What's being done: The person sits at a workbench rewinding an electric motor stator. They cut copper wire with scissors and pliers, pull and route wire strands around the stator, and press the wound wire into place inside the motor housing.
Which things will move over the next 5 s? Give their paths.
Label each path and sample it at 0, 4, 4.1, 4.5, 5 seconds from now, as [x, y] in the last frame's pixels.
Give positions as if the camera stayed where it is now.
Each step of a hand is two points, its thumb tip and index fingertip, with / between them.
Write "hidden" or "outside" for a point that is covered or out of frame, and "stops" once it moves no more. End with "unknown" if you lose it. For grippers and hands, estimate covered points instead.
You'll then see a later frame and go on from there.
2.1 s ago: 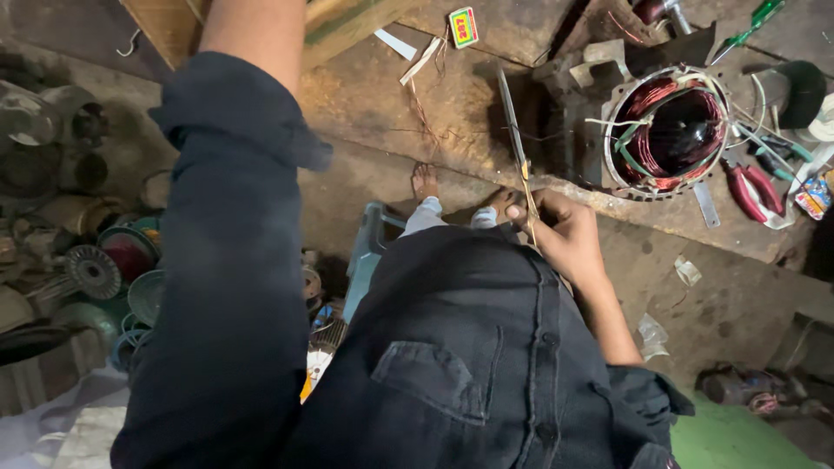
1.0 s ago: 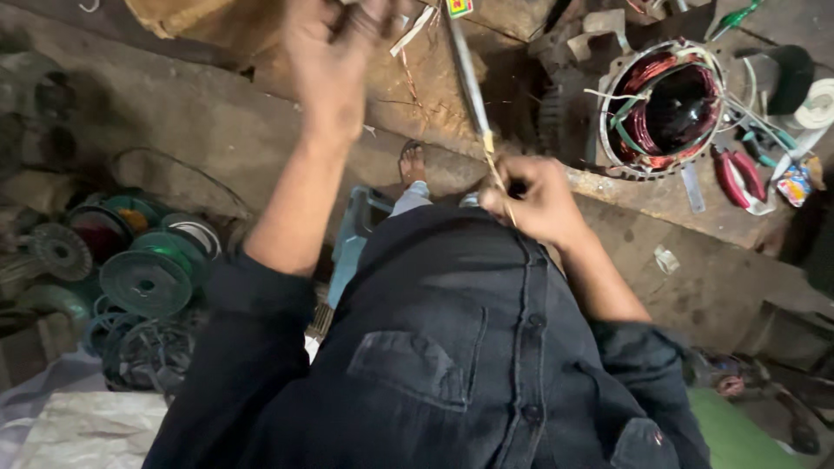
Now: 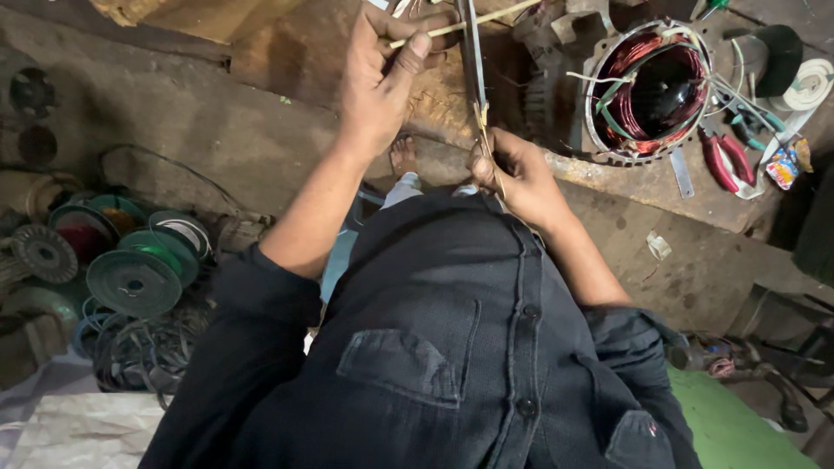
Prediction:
brass-handled scissors: [480, 102] [682, 169] [689, 169] [710, 172] [710, 172]
flat steel scraping blade: [682, 172] [682, 172] [682, 172] [682, 172] [684, 143]
cream sleeve with wire lead: [463, 25] hidden hidden [558, 93] [564, 82]
right hand: [471, 166]/[478, 169] [649, 188]/[668, 176] [645, 192]/[668, 181] [688, 174]/[696, 169] [667, 152]/[688, 139]

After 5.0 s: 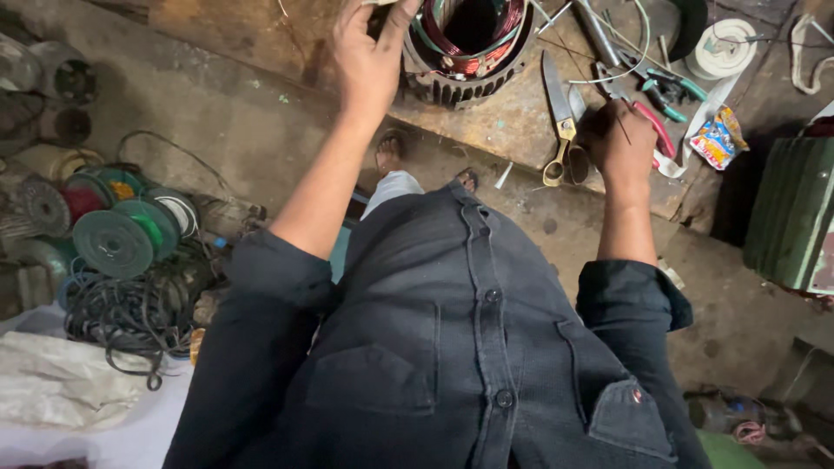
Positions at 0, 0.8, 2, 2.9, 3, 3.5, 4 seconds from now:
flat steel scraping blade: [579, 107] [449, 103] [426, 124] [438, 43] [435, 69] [421, 59] [431, 68]
cream sleeve with wire lead: [380, 3] [426, 38] [420, 26] outside [437, 3] stops
left hand: [415, 2]/outside [375, 122]/[391, 125] [390, 115]/[397, 114] [389, 100]/[417, 103] [386, 116]/[403, 106] [374, 135]/[386, 124] [389, 139]/[385, 133]
right hand: [582, 127]/[603, 113] [473, 141]/[475, 115] [446, 125]/[435, 106] [453, 77]/[458, 60] [444, 98]/[443, 76] [434, 107]/[440, 95] [437, 108]/[442, 95]

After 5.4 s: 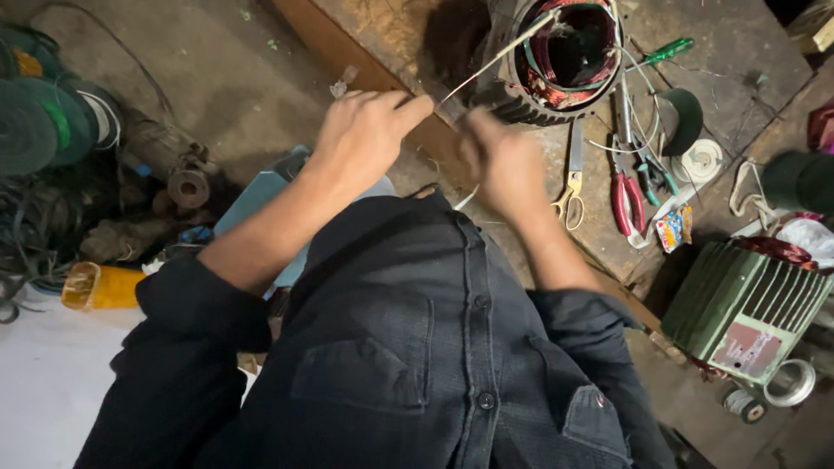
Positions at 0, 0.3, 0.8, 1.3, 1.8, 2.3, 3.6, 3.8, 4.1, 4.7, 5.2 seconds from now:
flat steel scraping blade: [453, 115] [472, 86] [515, 84] [477, 73] [481, 74] [534, 58] [493, 72] [488, 74] [469, 89] [521, 58] [486, 81]
left hand: [401, 120]/[425, 103] [408, 127]/[423, 109] [411, 108]/[435, 87] [397, 113]/[421, 97] [412, 126]/[413, 118] [421, 101]/[436, 87] [398, 116]/[428, 98] [402, 117]/[420, 104] [400, 117]/[420, 104] [422, 119]/[440, 99] [393, 119]/[419, 102]
right hand: [468, 131]/[474, 115] [467, 125]/[477, 118] [491, 118]/[516, 93] [465, 125]/[475, 116] [468, 121]/[479, 119] [514, 95]/[525, 85] [470, 128]/[482, 115] [473, 124]/[478, 117] [464, 125]/[472, 118] [508, 109]/[515, 97] [468, 130]/[477, 114]

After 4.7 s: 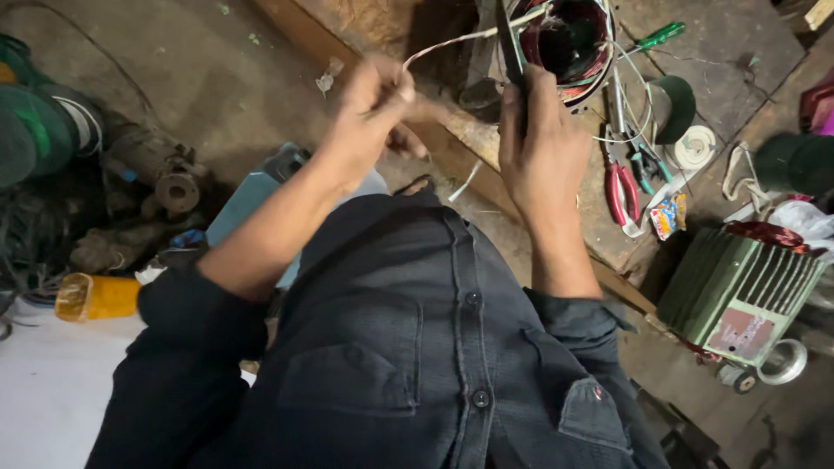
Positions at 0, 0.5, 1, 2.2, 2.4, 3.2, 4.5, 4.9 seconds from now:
flat steel scraping blade: [509, 52] [475, 74] [456, 91] [465, 65] [418, 111] [419, 115] [452, 66] [407, 118]
left hand: [411, 118]/[428, 97] [381, 119]/[407, 100] [384, 127]/[399, 106] [379, 127]/[394, 102] [406, 134]/[408, 128] [381, 116]/[391, 99] [365, 125]/[388, 104] [368, 123]/[389, 102]
right hand: [499, 105]/[505, 92] [459, 125]/[467, 109] [458, 131]/[461, 114] [455, 129]/[463, 122] [442, 140]/[452, 123] [447, 139]/[451, 123] [448, 130]/[456, 119] [435, 128]/[445, 115]

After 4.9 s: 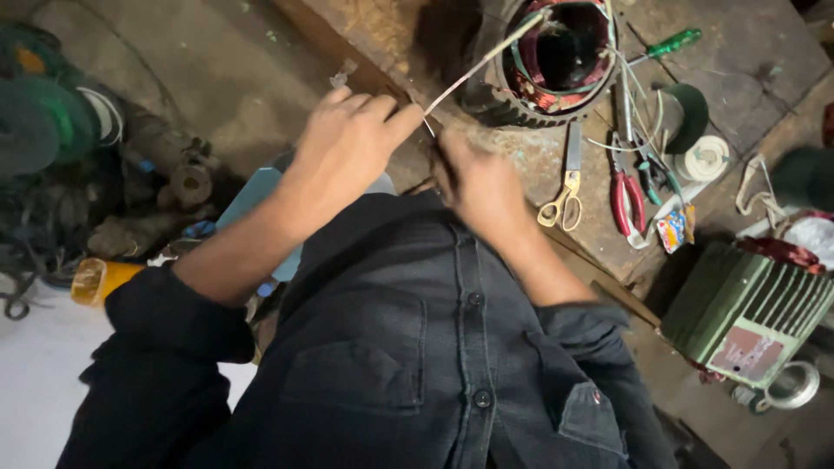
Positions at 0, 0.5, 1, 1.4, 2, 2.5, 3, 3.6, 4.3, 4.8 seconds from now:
flat steel scraping blade: [427, 126] [521, 75] [439, 111] [450, 117] [520, 71] [443, 115] [432, 122] [473, 76] [420, 125] [672, 136]
cream sleeve with wire lead: [507, 42] [508, 32] [516, 44] [518, 43] [502, 40] [521, 47] [511, 51] [504, 51] [502, 59] [510, 52]
left hand: [390, 131]/[412, 112] [432, 123]/[447, 111] [388, 127]/[423, 102] [391, 125]/[417, 108] [428, 116]/[445, 94] [401, 131]/[426, 115] [393, 134]/[417, 118] [410, 131]/[409, 126] [389, 132]/[400, 122] [363, 117]/[352, 89]
right hand: [454, 137]/[464, 125] [513, 114]/[526, 119] [464, 137]/[474, 129] [467, 145]/[469, 136] [511, 119]/[525, 132] [463, 142]/[469, 132] [455, 152]/[465, 131] [447, 122]/[459, 118] [441, 156]/[456, 150] [642, 142]/[623, 147]

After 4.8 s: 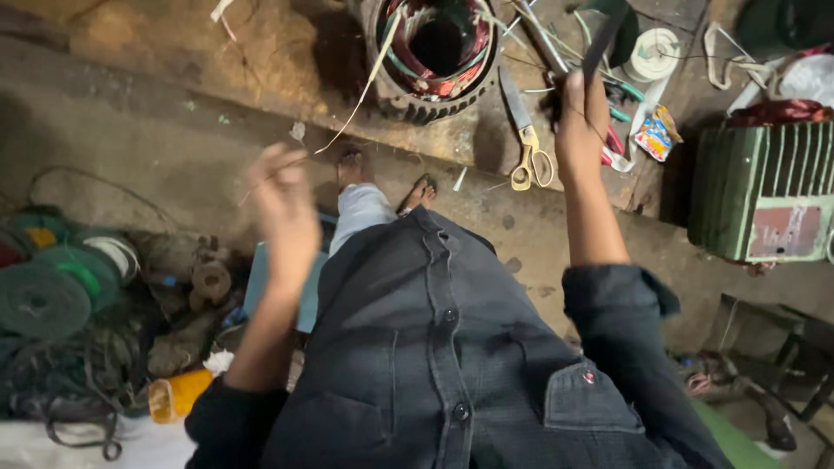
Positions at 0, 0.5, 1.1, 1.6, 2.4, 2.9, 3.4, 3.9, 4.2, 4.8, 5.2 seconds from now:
motor stator with copper windings: [433, 52] [433, 34] [403, 8] [409, 25] stops
flat steel scraping blade: [598, 47] [562, 56] [522, 66] [489, 209] [515, 168] [507, 138] [452, 113] [384, 84] [385, 78] [372, 148] [390, 109]
white-sleeved wire lead: hidden hidden [395, 33] [395, 33] [364, 3] [359, 19] [368, 48] [406, 52] [402, 51] [390, 64] [381, 52]
left hand: [292, 168]/[275, 145] [425, 109]/[366, 42] outside [324, 50]/outside [401, 14]/[400, 6] [372, 26]/[372, 11] [310, 107]/[300, 84] [347, 145]/[357, 149] [346, 148]/[350, 148] [352, 154]/[356, 144] [319, 126]/[319, 99]

